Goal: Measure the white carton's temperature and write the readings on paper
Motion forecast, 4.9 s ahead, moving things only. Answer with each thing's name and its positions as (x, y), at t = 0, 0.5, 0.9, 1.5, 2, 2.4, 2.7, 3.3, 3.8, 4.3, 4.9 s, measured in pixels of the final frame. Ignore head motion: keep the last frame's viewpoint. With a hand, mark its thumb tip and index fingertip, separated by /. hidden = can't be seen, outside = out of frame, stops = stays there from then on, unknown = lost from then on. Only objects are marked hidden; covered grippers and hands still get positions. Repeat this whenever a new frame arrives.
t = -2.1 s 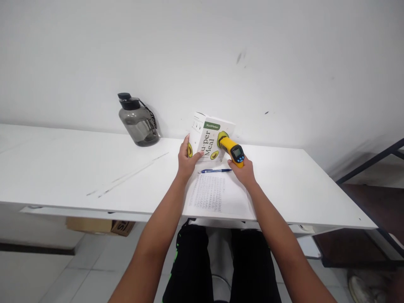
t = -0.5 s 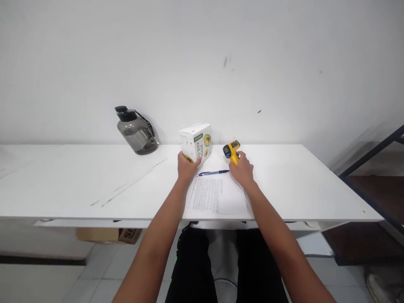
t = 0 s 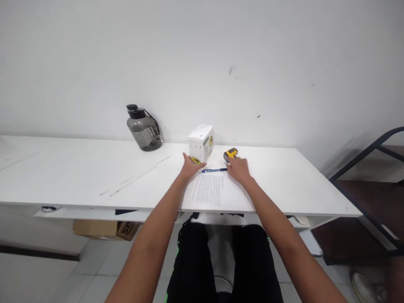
blue pen: (214, 170) (232, 166) (240, 187) (238, 182) (238, 182) (238, 182) (239, 181) (239, 180) (241, 183) (220, 180) (217, 178)
left hand: (207, 163)/(183, 151) (209, 177)/(205, 167) stops
right hand: (228, 166)/(226, 162) (231, 170)/(232, 167) (226, 177)/(228, 184) (225, 180)/(229, 186) (225, 180)/(229, 186) (225, 179)/(228, 186) (226, 180)/(229, 186) (227, 180)/(231, 187) (227, 176)/(227, 180) (230, 179)/(225, 169) (229, 164)/(236, 159)

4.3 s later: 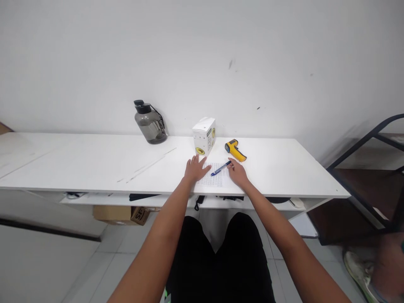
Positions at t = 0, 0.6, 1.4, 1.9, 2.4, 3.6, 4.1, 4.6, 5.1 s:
white Super Meal carton with avocado pictures: (204, 136) (204, 136) (204, 136) (204, 136) (206, 134) (215, 132) stops
yellow infrared thermometer: (234, 150) (232, 148) (237, 148) (243, 146) (245, 141) (230, 143) stops
left hand: (210, 166)/(205, 157) (210, 166)/(204, 157) (208, 165)/(202, 157) (207, 160)/(195, 149) (207, 145)/(194, 138) (213, 145)/(202, 138) stops
right hand: (230, 167)/(226, 159) (230, 154)/(236, 149) (236, 152)/(244, 147) (245, 148)/(256, 146) (239, 149)/(241, 147) (228, 154)/(229, 150) stops

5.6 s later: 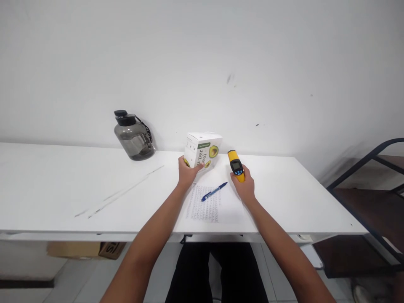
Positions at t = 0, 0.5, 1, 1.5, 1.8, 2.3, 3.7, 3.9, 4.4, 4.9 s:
blue pen: (214, 191) (214, 191) (214, 191) (214, 191) (214, 192) (244, 206) (238, 197) stops
left hand: (204, 164)/(189, 157) (203, 165)/(188, 159) (202, 166)/(188, 162) (199, 178)/(185, 171) (196, 180)/(182, 174) (200, 179)/(183, 172) (200, 178)/(184, 169) (200, 178)/(185, 169) unknown
right hand: (232, 173)/(239, 165) (236, 170)/(246, 163) (239, 172)/(243, 164) (236, 171)/(238, 167) (227, 189)/(218, 182) (225, 193)/(222, 202) (222, 198)/(226, 207) (221, 197)/(225, 205) (222, 198)/(228, 206) (223, 197)/(229, 205)

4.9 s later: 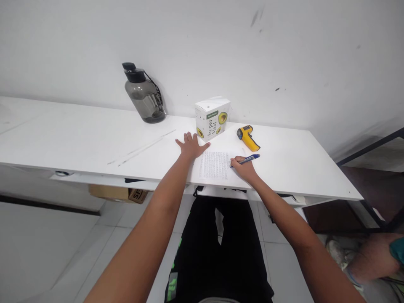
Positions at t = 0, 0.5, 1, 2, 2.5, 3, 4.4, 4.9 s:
yellow infrared thermometer: (247, 137) (247, 137) (247, 137) (247, 137) (247, 137) (241, 134) (232, 131) (234, 131)
blue pen: (246, 160) (246, 158) (243, 154) (224, 157) (222, 151) stops
left hand: (209, 143)/(194, 134) (208, 142)/(193, 134) (207, 142)/(193, 134) (206, 143)/(192, 135) (207, 143)/(191, 132) (210, 142)/(189, 129) (216, 133)/(206, 124) (216, 133)/(206, 123)
right hand: (231, 159)/(236, 166) (231, 156)/(233, 165) (228, 146)/(226, 156) (234, 155)/(231, 146) (231, 148)/(232, 147) (237, 140)/(245, 137) (232, 142)/(234, 126) (234, 142)/(239, 124)

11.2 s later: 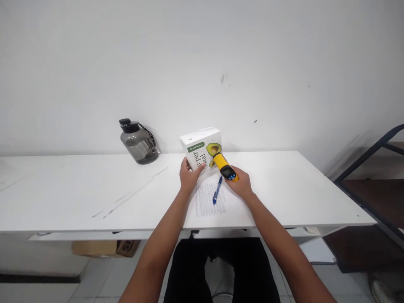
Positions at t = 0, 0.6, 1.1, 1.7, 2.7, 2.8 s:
white Super Meal carton with avocado pictures: (202, 151) (210, 154) (210, 155) (203, 153) stops
yellow infrared thermometer: (225, 167) (228, 166) (229, 165) (228, 165) (233, 169) (233, 169)
right hand: (226, 176)/(226, 168) (228, 175)/(229, 163) (228, 176)/(227, 168) (229, 175)/(231, 163) (224, 187)/(217, 186) (225, 184)/(219, 183)

